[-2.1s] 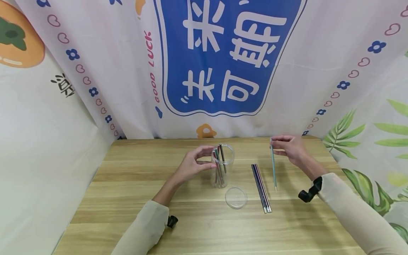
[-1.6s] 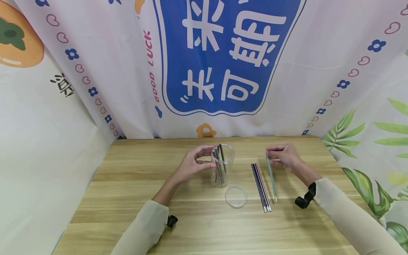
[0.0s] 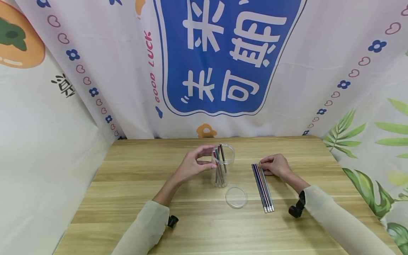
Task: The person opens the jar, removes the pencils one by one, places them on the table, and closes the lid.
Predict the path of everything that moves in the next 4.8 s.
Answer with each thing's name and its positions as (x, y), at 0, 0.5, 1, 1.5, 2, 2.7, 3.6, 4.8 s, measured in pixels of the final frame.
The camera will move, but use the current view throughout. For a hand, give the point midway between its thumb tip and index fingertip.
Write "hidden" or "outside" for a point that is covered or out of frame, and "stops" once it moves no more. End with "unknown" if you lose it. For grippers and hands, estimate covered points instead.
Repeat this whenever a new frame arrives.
right hand: (254, 164) (253, 164) (253, 165) (254, 158) (249, 149) (235, 146) (213, 151) (209, 154)

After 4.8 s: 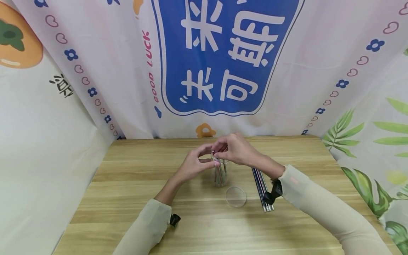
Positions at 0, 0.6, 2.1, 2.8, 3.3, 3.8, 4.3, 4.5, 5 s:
pink pencil: (217, 167) (218, 167) (224, 153) (232, 144) (241, 134) (252, 129) (260, 138) (263, 143) (265, 156)
right hand: (208, 154) (208, 155) (223, 135) (239, 122) (253, 113) (265, 107) (266, 111) (265, 116) (260, 128)

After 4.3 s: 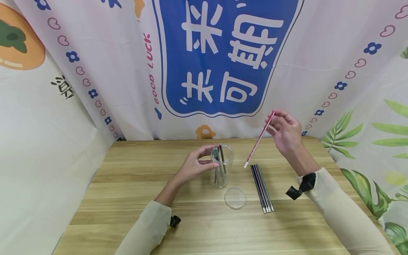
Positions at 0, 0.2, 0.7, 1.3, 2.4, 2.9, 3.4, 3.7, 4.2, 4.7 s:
pink pencil: (259, 139) (262, 144) (265, 157) (268, 169) (271, 184) (270, 186) stops
right hand: (266, 113) (265, 117) (260, 129) (259, 141) (258, 159) (256, 162) stops

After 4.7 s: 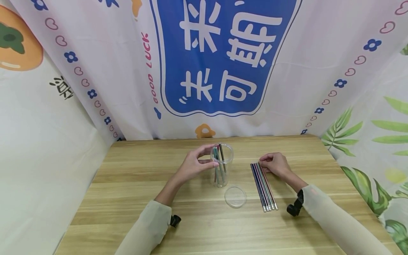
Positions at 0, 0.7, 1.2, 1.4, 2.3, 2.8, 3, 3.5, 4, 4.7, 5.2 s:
right hand: (254, 162) (248, 149) (241, 145) (238, 146) (223, 146) (215, 148) (213, 149) (211, 150) (210, 151) (211, 151) (213, 146)

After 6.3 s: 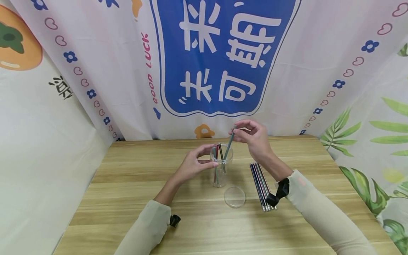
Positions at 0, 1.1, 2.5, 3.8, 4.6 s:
light teal pencil: (227, 152) (242, 131) (265, 154) (273, 182) (272, 185)
right hand: (228, 128) (256, 110) (265, 130) (260, 158) (256, 163)

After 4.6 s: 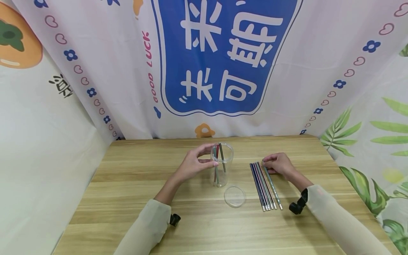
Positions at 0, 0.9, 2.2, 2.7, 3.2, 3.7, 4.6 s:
right hand: (257, 163) (255, 162) (250, 152) (245, 147) (237, 145) (229, 145) (213, 149)

